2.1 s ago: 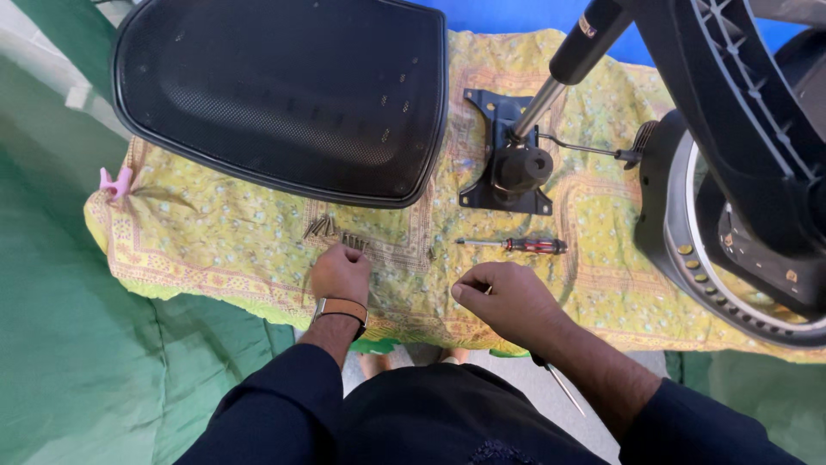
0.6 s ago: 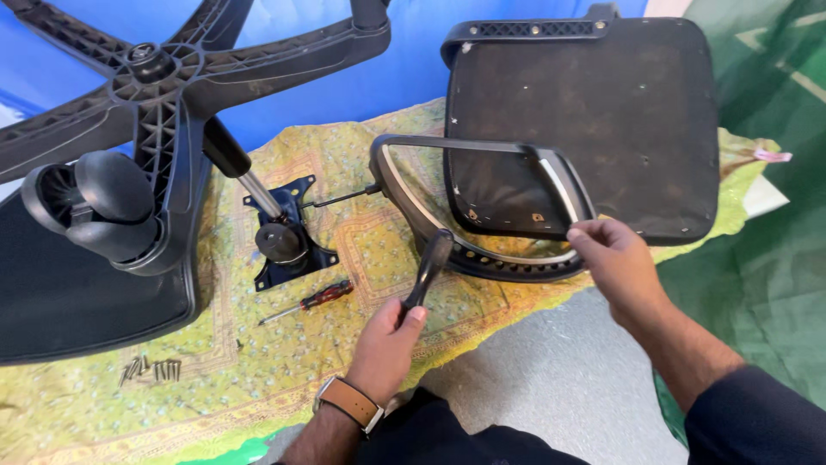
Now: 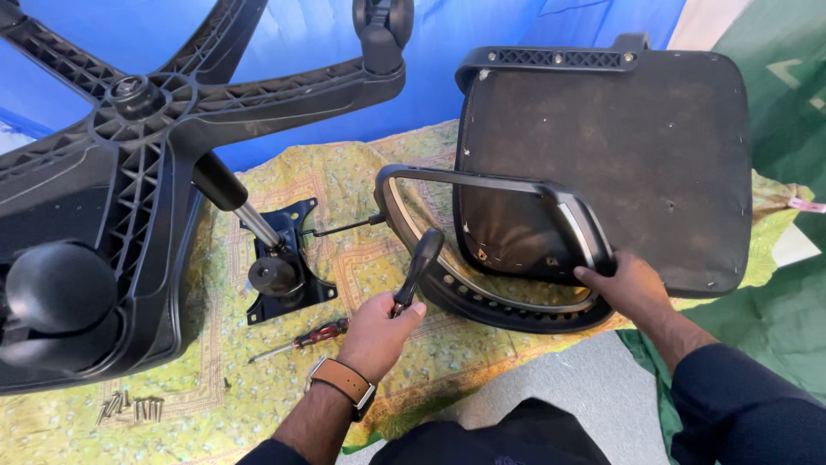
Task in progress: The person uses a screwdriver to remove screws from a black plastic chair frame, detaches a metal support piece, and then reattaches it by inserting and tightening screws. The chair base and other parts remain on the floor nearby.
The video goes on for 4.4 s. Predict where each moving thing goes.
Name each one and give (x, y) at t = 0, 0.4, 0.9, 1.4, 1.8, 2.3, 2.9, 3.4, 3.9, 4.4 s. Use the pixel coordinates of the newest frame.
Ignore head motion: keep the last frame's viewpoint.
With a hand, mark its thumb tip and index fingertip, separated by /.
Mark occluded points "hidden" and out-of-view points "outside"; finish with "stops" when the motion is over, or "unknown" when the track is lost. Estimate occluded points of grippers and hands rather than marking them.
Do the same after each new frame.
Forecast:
black-handled screwdriver: (416, 274) (392, 261) (303, 295) (272, 292) (328, 265) (534, 232) (774, 218) (746, 212) (795, 138) (782, 176)
black loop armrest with silver trim: (493, 248) (481, 259) (359, 216) (324, 240) (336, 226) stops
black chair seat with attached armrest: (604, 168) (604, 168) (604, 168) (604, 168) (604, 168) (604, 168) (584, 171) (578, 178) (605, 184) (595, 223)
left hand: (419, 308)/(404, 326) (403, 291)/(395, 309) (327, 315)/(320, 325) (290, 316)/(282, 311) (337, 298)/(333, 296) (467, 271)/(461, 267) (455, 165)/(429, 161) (467, 143)/(446, 156) (482, 173)/(459, 193) (465, 242)/(446, 261)
right hand: (581, 274)/(600, 272) (576, 247)/(569, 266) (410, 221)/(409, 235) (327, 321)/(328, 331) (373, 280)/(368, 293) (544, 198)/(539, 194) (733, 160)/(745, 173) (729, 161)/(711, 168) (758, 129)/(758, 136) (752, 170)/(749, 173)

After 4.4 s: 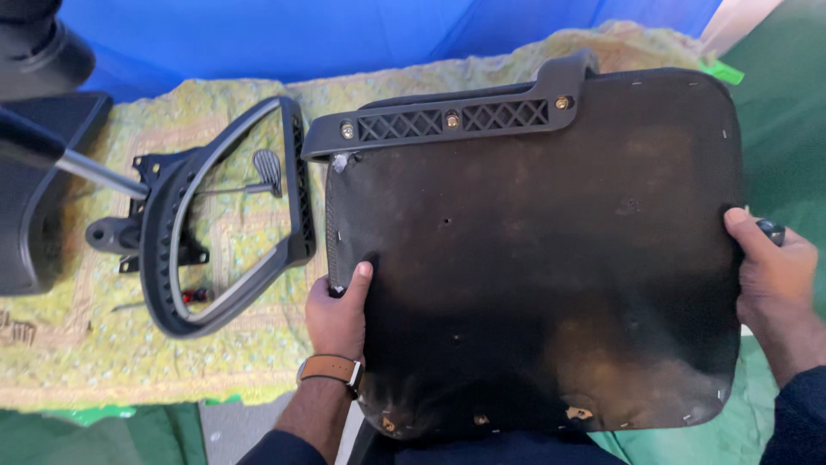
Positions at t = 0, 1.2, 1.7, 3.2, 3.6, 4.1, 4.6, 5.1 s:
black-handled screwdriver: (769, 234) (683, 192) (577, 106) (560, 87) (548, 83) (547, 98) (529, 89) (539, 85)
black chair seat with attached armrest: (536, 252) (554, 265) (554, 242) (545, 241) stops
left hand: (367, 265)/(352, 277) (505, 162)/(499, 89) (506, 156)/(492, 96) (509, 130)/(511, 80) (495, 119)/(526, 101) (496, 119)/(519, 110) (494, 118)/(514, 107) (497, 118)/(519, 102)
right hand: (736, 218)/(732, 220) (648, 170)/(668, 174) (569, 115)/(602, 81) (538, 91)/(578, 85) (532, 94)/(567, 77) (535, 109)/(566, 100) (527, 97)/(574, 79) (526, 92)/(556, 62)

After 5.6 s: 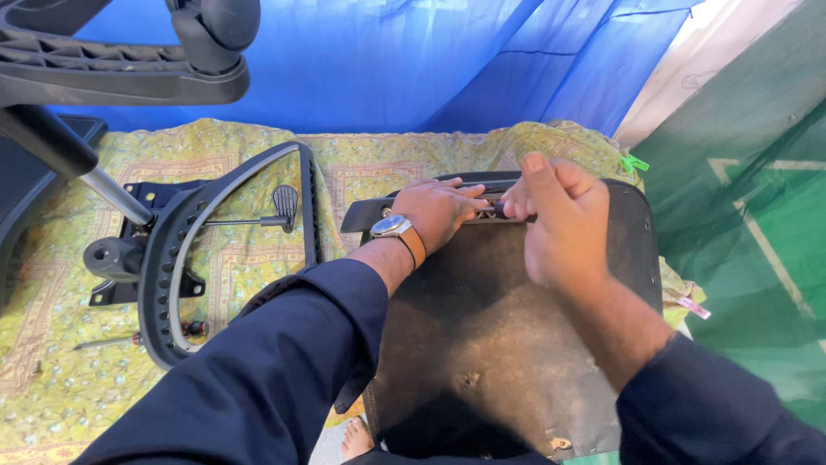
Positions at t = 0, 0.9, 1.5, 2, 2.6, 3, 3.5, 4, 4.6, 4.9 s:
black-handled screwdriver: (502, 208) (488, 205) (511, 204) (496, 205) (494, 206) (492, 209) (495, 210) (521, 188) (519, 201) (517, 194)
right hand: (539, 161)/(535, 206) (512, 167)/(509, 207) (544, 158)/(538, 174) (520, 166)/(537, 198) (528, 161)/(519, 181) (522, 181)/(534, 223) (535, 163)/(532, 208) (502, 178)/(541, 179) (512, 209)/(515, 183) (511, 201)/(537, 171)

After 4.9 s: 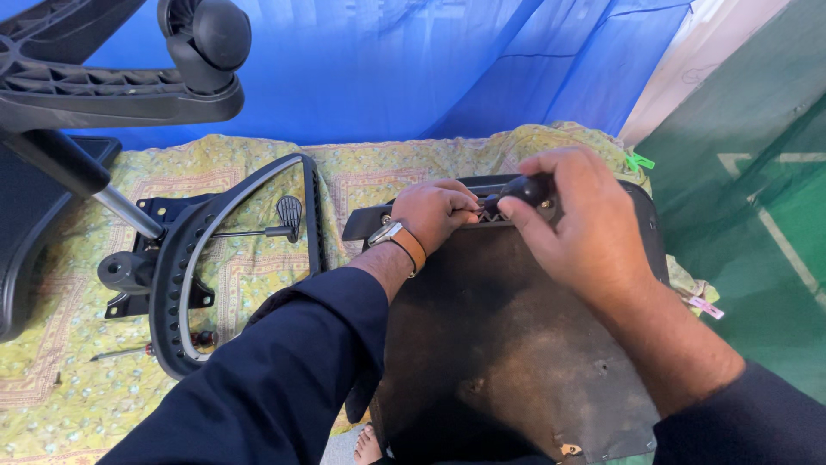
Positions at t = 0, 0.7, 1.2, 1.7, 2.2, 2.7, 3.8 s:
black-handled screwdriver: (516, 192) (509, 203) (525, 193) (511, 198) (517, 202) (512, 212) (516, 204)
black chair seat with attached armrest: (514, 320) (514, 323) (513, 319) (514, 318) (513, 318) (511, 315) (496, 323)
right hand: (510, 200)/(534, 169) (511, 228)/(507, 182) (512, 194)/(543, 168) (521, 210)/(525, 173) (522, 202)/(533, 182) (520, 198)/(558, 202) (522, 189)/(560, 156)

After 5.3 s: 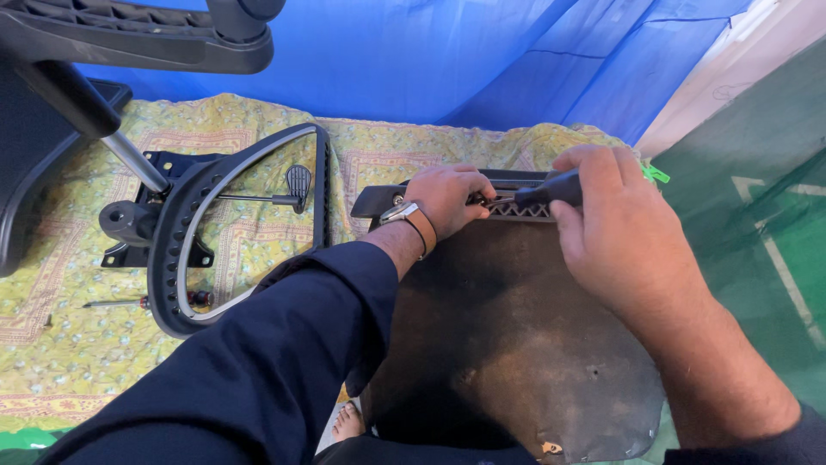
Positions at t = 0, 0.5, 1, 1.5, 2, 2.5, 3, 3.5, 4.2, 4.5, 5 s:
black-handled screwdriver: (537, 192) (538, 197) (545, 200) (561, 204) (551, 204) (550, 203) (555, 205) (539, 204) (550, 215) (542, 216) (541, 224)
left hand: (485, 213)/(485, 198) (527, 226)/(530, 186) (522, 214)/(501, 188) (519, 190)/(529, 212) (524, 189)/(534, 208) (523, 193)/(532, 204) (525, 194)/(531, 205) (510, 195)/(522, 206) (506, 203)/(515, 213) (505, 203)/(513, 213) (499, 204)/(515, 207)
right hand: (558, 204)/(571, 163) (544, 206)/(547, 172) (556, 208)/(565, 178) (558, 206)/(593, 182) (557, 226)/(562, 186) (559, 229)/(555, 173) (558, 227)/(566, 163) (561, 223)/(555, 188) (548, 225)/(581, 169) (559, 231)/(561, 203) (559, 230)/(573, 210)

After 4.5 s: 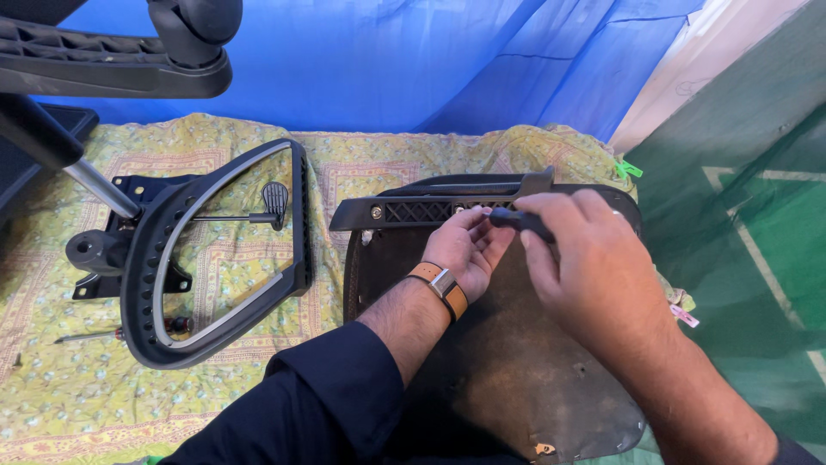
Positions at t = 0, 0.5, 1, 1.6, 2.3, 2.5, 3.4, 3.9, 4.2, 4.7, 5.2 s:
black-handled screwdriver: (514, 220) (513, 227) (517, 223) (512, 217) (525, 230) (556, 230) (544, 253) (530, 226) (522, 220) (514, 225) (504, 223)
left hand: (478, 207)/(487, 216) (473, 208)/(489, 210) (472, 207)/(486, 210) (469, 205)/(483, 212) (463, 220)/(473, 225) (465, 231)/(467, 210) (468, 224)/(459, 198) (463, 222)/(459, 208) stops
right hand: (529, 236)/(529, 208) (529, 235)/(542, 214) (522, 234)/(545, 216) (524, 236)/(531, 204) (537, 237)/(550, 215) (570, 240)/(580, 225) (559, 261)/(576, 240) (532, 234)/(553, 212) (531, 224)/(551, 207) (523, 247)/(525, 220) (509, 242)/(513, 215)

